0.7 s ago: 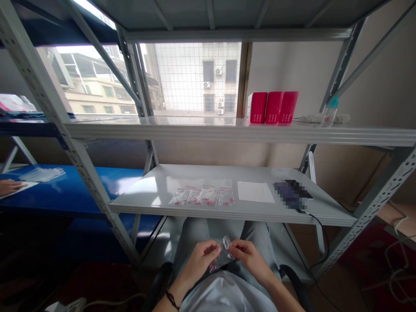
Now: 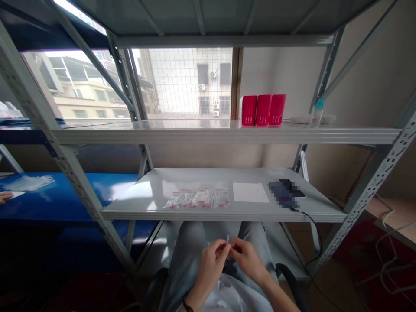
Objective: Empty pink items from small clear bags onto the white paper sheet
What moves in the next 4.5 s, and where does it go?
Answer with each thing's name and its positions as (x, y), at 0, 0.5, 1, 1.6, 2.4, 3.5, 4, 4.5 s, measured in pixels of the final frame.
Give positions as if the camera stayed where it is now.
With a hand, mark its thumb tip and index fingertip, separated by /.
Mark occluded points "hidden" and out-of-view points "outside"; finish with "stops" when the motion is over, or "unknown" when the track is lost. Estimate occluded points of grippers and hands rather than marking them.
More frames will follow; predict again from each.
small clear zip bag: (228, 245) (227, 239) (220, 245) (219, 247) (224, 254) (232, 243) (239, 232) (224, 179)
left hand: (229, 243)/(231, 248) (223, 242)/(231, 243) (222, 245)/(222, 258) (218, 246)/(221, 256) (218, 254)/(220, 264) (233, 251)/(235, 242) (238, 239)/(237, 228) (231, 182)/(226, 180)
right hand: (226, 246)/(229, 256) (229, 242)/(227, 250) (219, 251)/(219, 263) (220, 248)/(223, 260) (230, 258)/(227, 269) (237, 230)/(229, 233) unknown

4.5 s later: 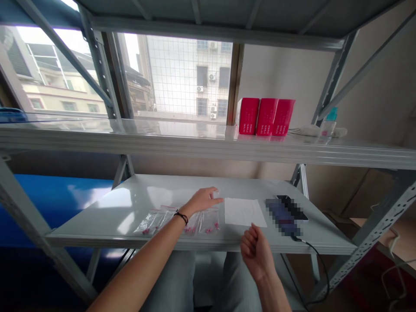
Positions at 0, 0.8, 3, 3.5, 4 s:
small clear zip bag: (215, 196) (210, 192) (204, 191) stops
left hand: (223, 202)/(217, 197) (208, 200)/(214, 189) unknown
right hand: (249, 224)/(253, 240) (235, 201)/(237, 207) unknown

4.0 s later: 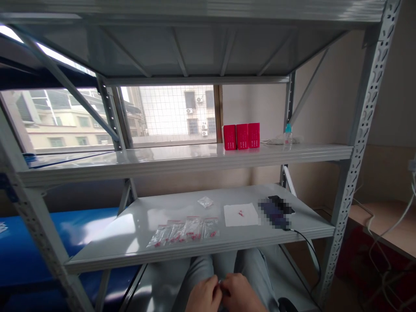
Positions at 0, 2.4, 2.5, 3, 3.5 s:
small clear zip bag: (220, 284) (198, 207) (199, 206) (196, 209) (196, 209)
small clear zip bag: (210, 229) (210, 229) (210, 229) (215, 234) (215, 259)
bunch of small pink items: (213, 234) (213, 234) (213, 234) (210, 252) (207, 276)
left hand: (213, 287)/(220, 293) (200, 199)/(195, 198) (204, 209)/(201, 206) (221, 246)/(226, 246) (207, 261)/(208, 262)
right hand: (225, 295)/(220, 303) (240, 196)/(242, 207) (234, 197)/(236, 206) (234, 207)/(235, 210) (224, 251)/(223, 257)

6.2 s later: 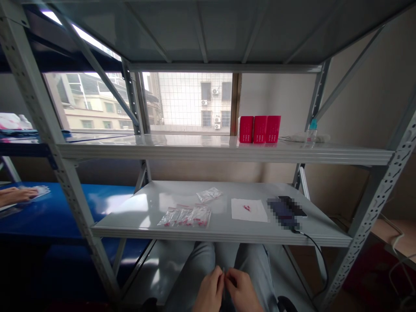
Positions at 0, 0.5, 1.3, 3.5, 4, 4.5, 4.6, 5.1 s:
small clear zip bag: (224, 276) (224, 275) (227, 257) (216, 191) (210, 193) stops
small clear zip bag: hidden hidden hidden hidden (197, 213) (206, 203) (207, 211) (225, 262)
bunch of small pink items: hidden hidden (223, 295) hidden hidden hidden (247, 208) (247, 208)
left hand: (221, 276)/(223, 285) (218, 268)/(221, 279) (228, 265)/(235, 281) (218, 198)/(219, 193) (200, 207)/(202, 205) (202, 203)/(207, 201) (202, 207)/(206, 205) (227, 260)/(229, 262)
right hand: (224, 278)/(226, 290) (233, 276)/(228, 279) (231, 261)/(229, 254) (241, 200)/(242, 203) (238, 195)/(238, 198) (212, 206)/(210, 211) (215, 214)/(214, 220) (222, 260)/(224, 273)

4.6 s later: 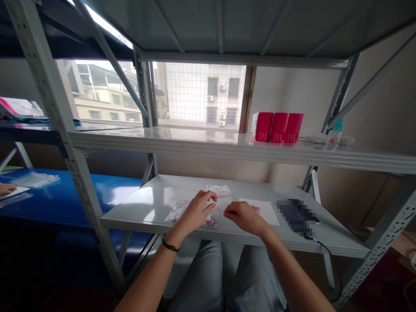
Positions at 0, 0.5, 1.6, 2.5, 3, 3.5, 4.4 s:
small clear zip bag: (218, 209) (236, 263) (235, 269) (221, 251) (225, 255) (228, 259) (217, 186)
left hand: (214, 205)/(217, 203) (239, 261)/(240, 263) (229, 265)/(233, 273) (236, 250)/(226, 236) unknown
right hand: (226, 212)/(224, 218) (233, 261)/(234, 273) (238, 270)/(233, 277) (238, 257)/(234, 254) (233, 258)/(229, 255) (232, 261)/(230, 257) (254, 190)/(258, 201)

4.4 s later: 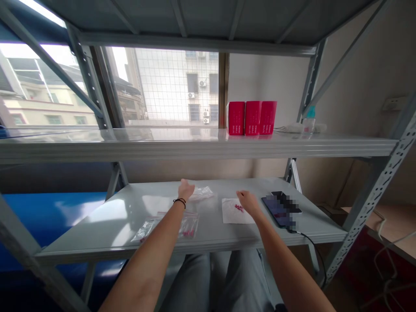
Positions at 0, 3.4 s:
left hand: (194, 180)/(190, 178) (214, 295)/outside
right hand: (236, 191)/(241, 202) (217, 288)/(211, 284)

